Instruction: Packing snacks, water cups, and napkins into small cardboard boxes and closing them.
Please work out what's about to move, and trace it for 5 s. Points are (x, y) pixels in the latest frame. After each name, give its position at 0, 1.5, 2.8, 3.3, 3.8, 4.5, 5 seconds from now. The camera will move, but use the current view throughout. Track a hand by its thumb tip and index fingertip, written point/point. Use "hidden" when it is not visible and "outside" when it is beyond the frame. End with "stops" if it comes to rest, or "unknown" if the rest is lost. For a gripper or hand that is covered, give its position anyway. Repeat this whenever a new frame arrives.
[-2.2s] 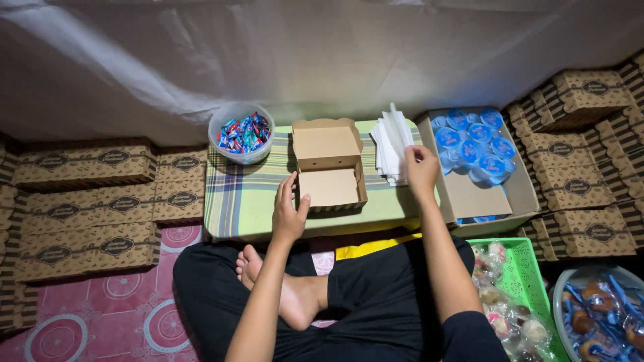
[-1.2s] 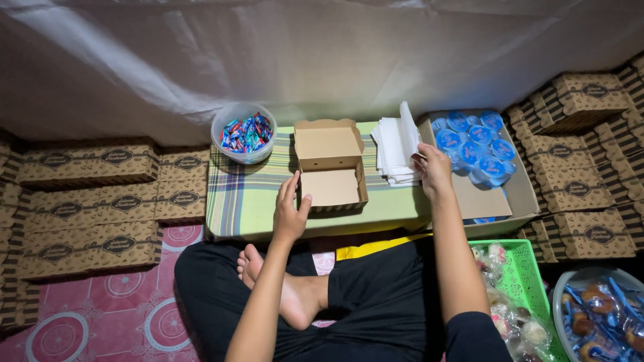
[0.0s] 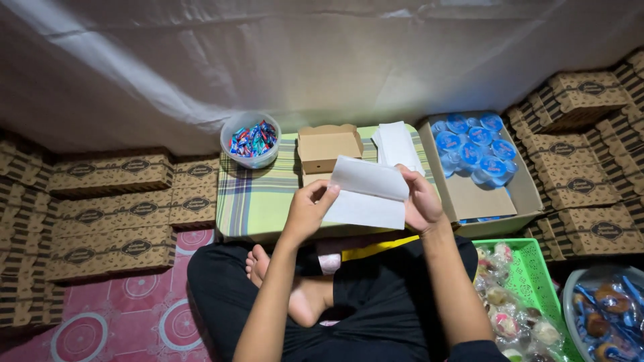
white paper napkin: (368, 193) (351, 178) (337, 190) (339, 193) (332, 199) (335, 189) (331, 185)
left hand: (338, 190)/(339, 188) (308, 191)/(317, 187) (343, 219)/(341, 187) (340, 200)/(338, 197) (344, 201)/(335, 199) (318, 202)/(317, 205) (320, 203)/(322, 209)
right hand: (406, 172)/(396, 174) (385, 182)/(385, 182) (359, 216)/(350, 189) (352, 206)/(347, 194) (337, 219)/(343, 195) (358, 178)/(359, 168) (348, 167)/(342, 159)

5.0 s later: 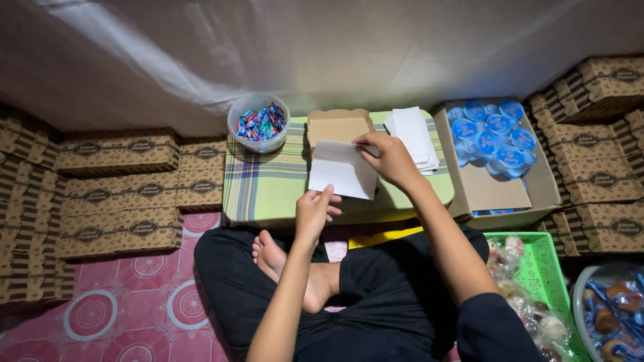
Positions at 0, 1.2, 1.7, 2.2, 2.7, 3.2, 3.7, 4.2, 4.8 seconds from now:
white paper napkin: (342, 170) (342, 167) (340, 165) (340, 170) (331, 170) stops
left hand: (330, 188)/(332, 194) (348, 194)/(343, 182) (358, 194)/(344, 180) (356, 201)/(343, 189) (353, 199)/(342, 189) (351, 197)/(342, 191) (349, 197)/(342, 195) (345, 201)/(340, 203) (349, 196)/(342, 197)
right hand: (361, 152)/(354, 143) (355, 149)/(350, 144) (353, 152)/(348, 148) (355, 153)/(355, 152) (354, 173)/(347, 163) (347, 150)/(347, 148) (351, 170)/(352, 167) (333, 171)/(320, 162) (352, 166)/(356, 157)

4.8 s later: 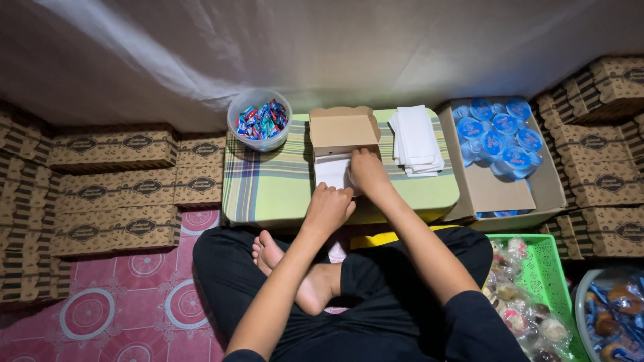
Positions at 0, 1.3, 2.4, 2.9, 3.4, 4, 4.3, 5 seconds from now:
water cup with blue lid: (516, 161) (516, 161) (516, 161) (515, 158) (504, 166) (498, 175) (495, 174) (394, 170)
left hand: (351, 200)/(344, 201) (322, 179)/(314, 166) (316, 180)/(315, 164) (317, 180)/(315, 163) (320, 180)/(317, 163) (321, 181)/(318, 164) (318, 183)/(316, 167) (314, 182)/(312, 165)
right hand: (354, 168)/(358, 158) (379, 170)/(378, 166) (485, 163)/(485, 160) (497, 166)/(516, 149) (491, 176)/(500, 164) (481, 181)/(502, 165) (481, 185)/(522, 163) (373, 186)/(397, 144)

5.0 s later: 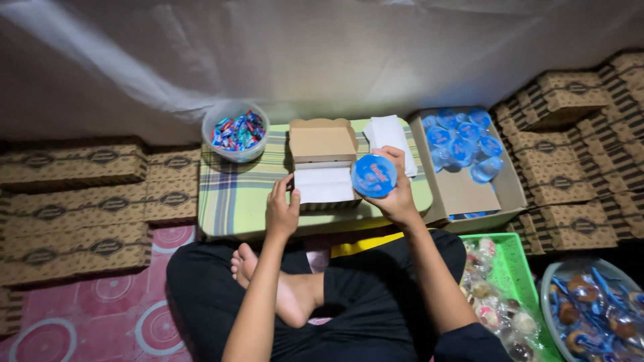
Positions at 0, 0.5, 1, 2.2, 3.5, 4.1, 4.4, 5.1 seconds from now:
water cup with blue lid: (374, 176) (349, 184) (342, 197) (345, 191) (308, 185) stops
left hand: (297, 191)/(294, 175) (296, 192)/(292, 178) (296, 192)/(293, 178) (297, 193)/(293, 179) (321, 214)/(291, 172) (311, 214)/(291, 170) stops
right hand: (355, 192)/(375, 151) (338, 206)/(349, 164) (336, 213)/(340, 178) (337, 208)/(339, 170) (303, 180)/(313, 172) (297, 181)/(308, 173) (298, 185)/(307, 173) (308, 185)/(310, 168)

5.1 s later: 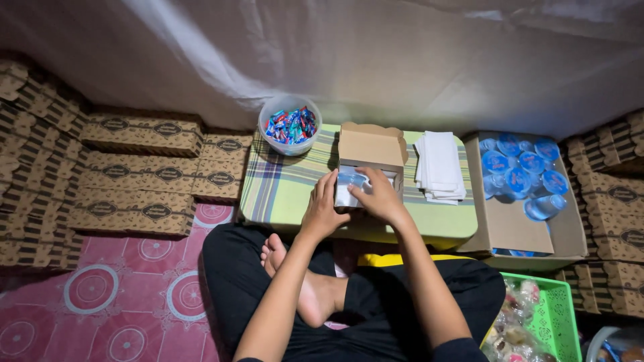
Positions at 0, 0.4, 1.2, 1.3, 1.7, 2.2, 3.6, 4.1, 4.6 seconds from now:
left hand: (346, 216)/(336, 170) (360, 215)/(336, 170) (298, 136)/(301, 131) (292, 128)/(288, 125) (295, 135)/(285, 127) (289, 128)/(286, 125) (312, 186)/(311, 176) (310, 188)/(312, 179) (293, 145)/(292, 154)
right hand: (351, 187)/(356, 171) (408, 176)/(408, 174) (407, 187)/(405, 187) (407, 186)/(405, 187) (407, 187)/(404, 189) (404, 188)/(400, 189) (380, 174)/(377, 179) (383, 173)/(381, 180) (422, 190)/(423, 187)

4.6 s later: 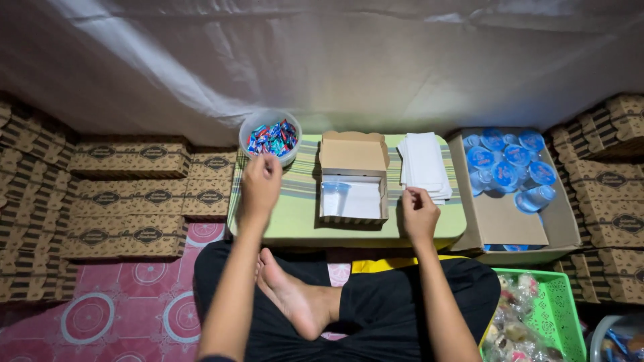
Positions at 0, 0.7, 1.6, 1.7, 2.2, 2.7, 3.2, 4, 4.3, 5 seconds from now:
blue-green wrapped candy: hidden hidden (292, 139) (306, 152) (347, 190) (347, 185) (347, 178) (335, 179) (335, 179) hidden
left hand: (274, 159)/(273, 167) (269, 134)/(265, 135) (286, 134)/(287, 130) (303, 149)/(303, 142) (342, 198)/(344, 180) (337, 184)/(332, 170) (330, 180)/(328, 170) (303, 197)/(305, 193) stops
right hand: (406, 193)/(407, 190) (403, 196)/(402, 194) (405, 196)/(404, 194) (407, 193)/(407, 188) (358, 191)/(358, 182) (362, 188)/(363, 183) (368, 182)/(361, 174) (348, 167)/(342, 178) (342, 165)/(343, 179) (339, 171)/(343, 180)

